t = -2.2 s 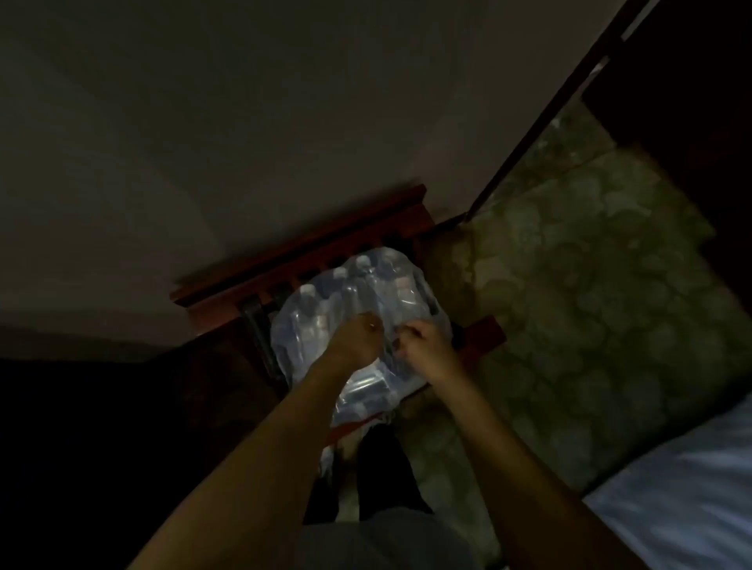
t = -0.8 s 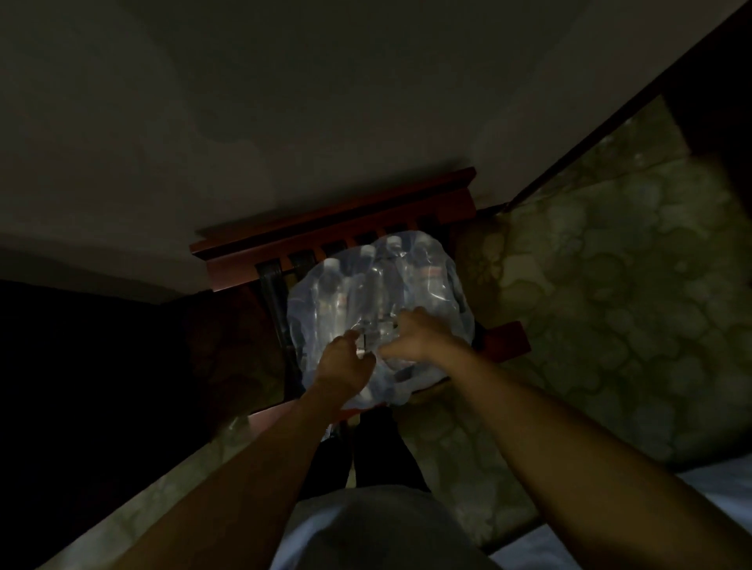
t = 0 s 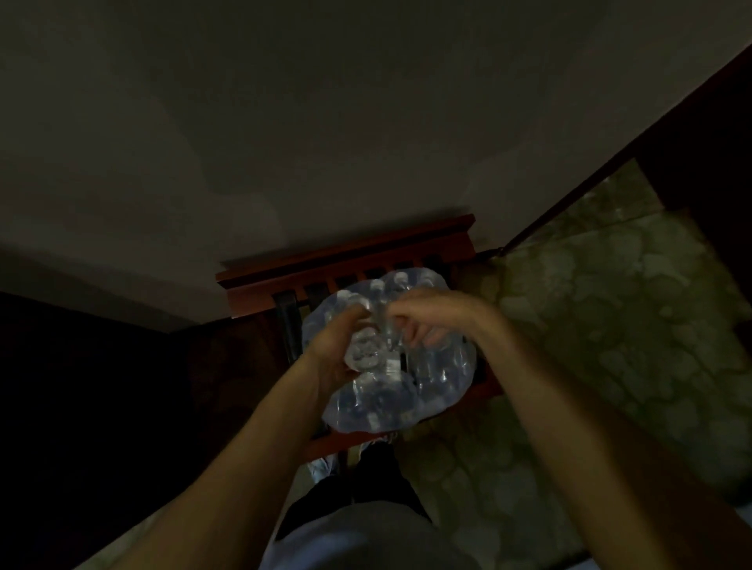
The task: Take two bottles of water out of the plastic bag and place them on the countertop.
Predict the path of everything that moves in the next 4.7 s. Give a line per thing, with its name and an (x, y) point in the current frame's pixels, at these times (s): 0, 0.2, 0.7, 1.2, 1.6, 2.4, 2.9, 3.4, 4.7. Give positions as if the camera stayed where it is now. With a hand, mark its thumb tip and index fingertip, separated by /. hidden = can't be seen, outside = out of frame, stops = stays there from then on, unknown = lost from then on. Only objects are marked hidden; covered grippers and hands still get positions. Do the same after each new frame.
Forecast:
clear water bottle with white cap: (367, 338) (343, 337) (345, 343) (346, 344) (362, 341) (296, 226) hidden hidden hidden
clear water bottle with white cap: hidden (378, 313) (379, 320) (397, 336) (405, 330) (366, 186) hidden hidden hidden
left hand: (371, 307)/(391, 320) (348, 319)/(355, 329) (353, 342)/(344, 343) (351, 339)/(355, 350) (371, 319)/(380, 330) (296, 238)/(328, 239) unknown
right hand: (377, 312)/(387, 324) (383, 336)/(382, 344) (364, 343)/(378, 351) (372, 334)/(398, 346) (384, 310)/(422, 311) (387, 221)/(379, 197) unknown

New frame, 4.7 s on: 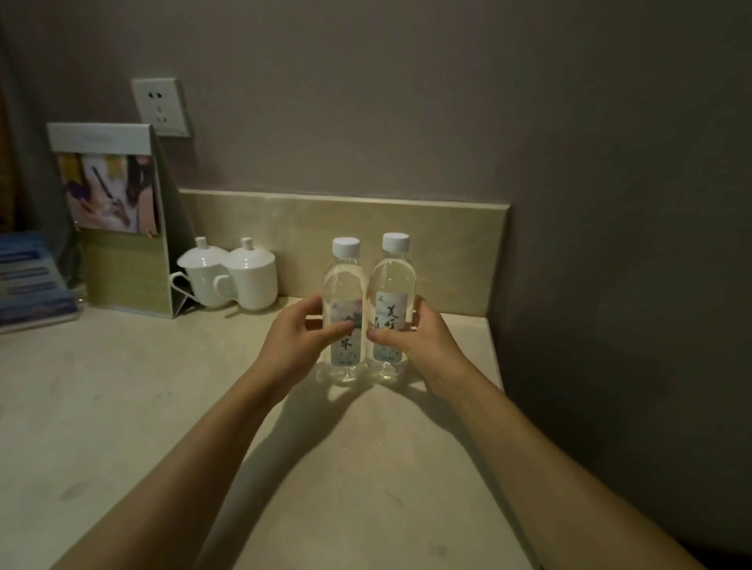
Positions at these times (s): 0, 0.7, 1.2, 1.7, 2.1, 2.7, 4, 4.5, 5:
clear water bottle with white cap: (344, 313) (291, 283) (281, 278) (288, 277) (293, 274) (292, 268) (297, 262) stops
clear water bottle with white cap: (391, 309) (310, 280) (301, 278) (305, 275) (305, 271) (308, 265) (314, 259) stops
left hand: (353, 321)/(354, 299) (289, 291)/(287, 271) (282, 286)/(277, 266) (299, 321)/(273, 305) (295, 315)/(282, 308) (293, 307)/(281, 303) (295, 300)/(286, 299) stops
right hand: (365, 335)/(387, 304) (303, 305)/(335, 284) (297, 306)/(328, 281) (303, 313)/(336, 304) (302, 307)/(335, 303) (306, 301)/(336, 295) (312, 293)/(338, 288) stops

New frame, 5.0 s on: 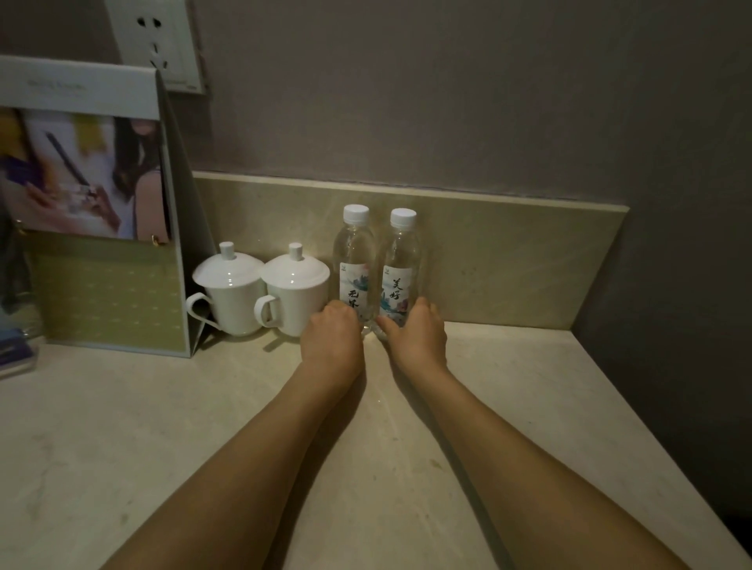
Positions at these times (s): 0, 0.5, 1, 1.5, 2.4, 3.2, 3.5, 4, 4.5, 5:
clear water bottle with white cap: (397, 273) (398, 275) (426, 288) hidden hidden hidden hidden hidden hidden hidden
left hand: (348, 320)/(339, 316) (382, 309)/(368, 321) (587, 319)/(547, 337) outside outside outside outside outside outside outside
right hand: (380, 312)/(406, 304) (394, 308)/(421, 304) (607, 325)/(612, 316) outside outside outside outside outside outside outside

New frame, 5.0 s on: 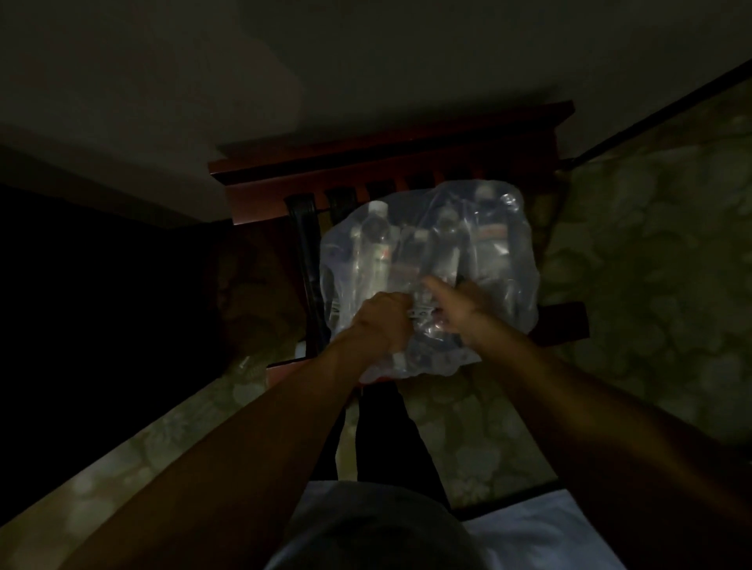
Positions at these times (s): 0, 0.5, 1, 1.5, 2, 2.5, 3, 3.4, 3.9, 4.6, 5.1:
clear water bottle with white cap: (442, 270) (437, 309) (379, 312) (381, 293) (375, 306) (388, 298) (367, 268) (319, 185) hidden hidden hidden
clear water bottle with white cap: hidden hidden hidden hidden (468, 265) (466, 274) (465, 281) (430, 193) hidden hidden hidden
left hand: (409, 314)/(407, 304) (459, 291)/(438, 310) (407, 316)/(375, 320) (413, 285)/(389, 306) (399, 309)/(373, 322) (419, 294)/(391, 309) (400, 249)/(386, 260) (342, 180)/(333, 213) unknown
right hand: (420, 276)/(426, 288) (415, 312)/(427, 317) (409, 299)/(412, 289) (426, 288)/(487, 260) (450, 272)/(457, 285) (438, 291)/(470, 298) (463, 253)/(492, 276) (455, 193)/(437, 224) unknown

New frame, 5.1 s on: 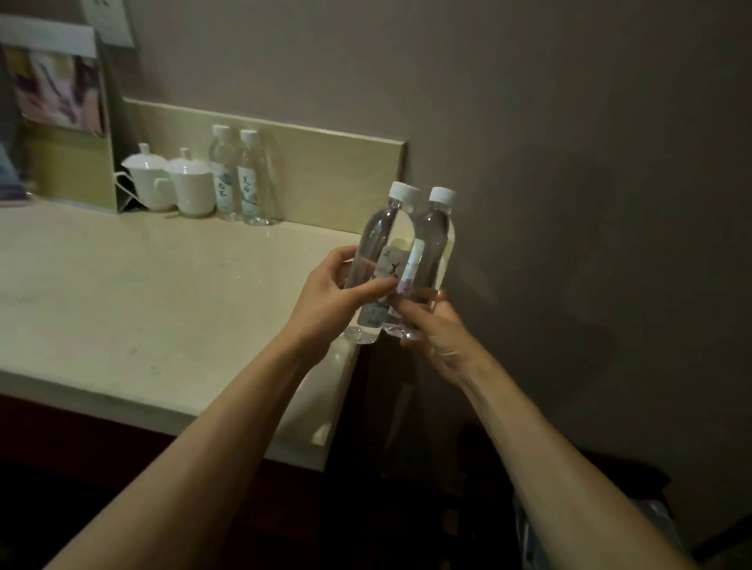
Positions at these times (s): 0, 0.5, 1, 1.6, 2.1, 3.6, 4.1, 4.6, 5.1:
clear water bottle with white cap: (380, 264) (300, 220) (282, 207) (264, 198) (270, 198) (274, 195) (276, 187) (281, 188) (287, 188)
clear water bottle with white cap: (423, 264) (338, 223) (323, 214) (302, 207) (303, 204) (307, 203) (308, 194) stops
left hand: (394, 281)/(375, 252) (301, 237)/(298, 211) (281, 222)/(283, 200) (262, 206)/(263, 185) (267, 220)/(268, 209) (272, 222)/(259, 218) (276, 213)/(267, 209) (280, 214)/(270, 217) (283, 215)/(273, 220)
right hand: (386, 299)/(405, 288) (314, 252)/(322, 237) (305, 247)/(315, 225) (267, 225)/(312, 209) (277, 228)/(306, 213) (283, 230)/(309, 227) (289, 223)/(309, 220) stops

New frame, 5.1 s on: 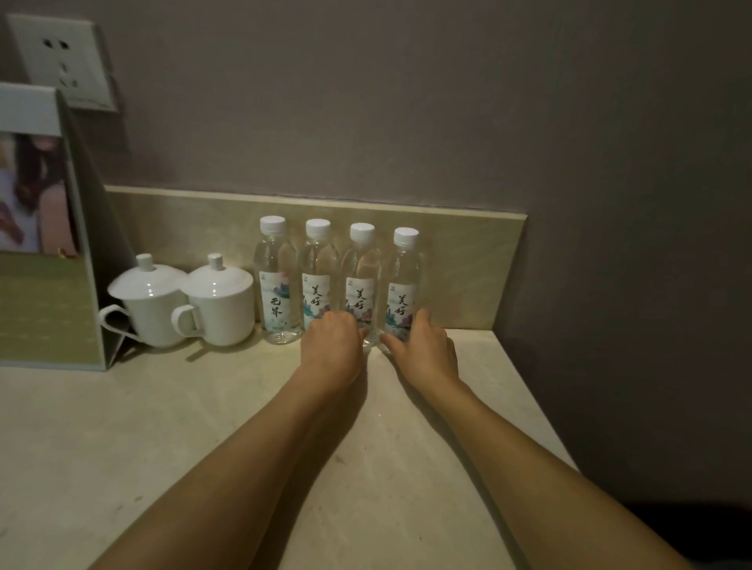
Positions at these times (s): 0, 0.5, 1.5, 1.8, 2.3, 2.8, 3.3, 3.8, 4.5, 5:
left hand: (364, 326)/(345, 332) (356, 326)/(344, 329) (376, 328)/(354, 335) (422, 326)/(410, 353) (704, 353)/(667, 385) outside outside outside outside outside
right hand: (381, 334)/(410, 328) (384, 328)/(409, 323) (387, 333)/(412, 324) (457, 329)/(467, 321) outside outside outside outside outside outside

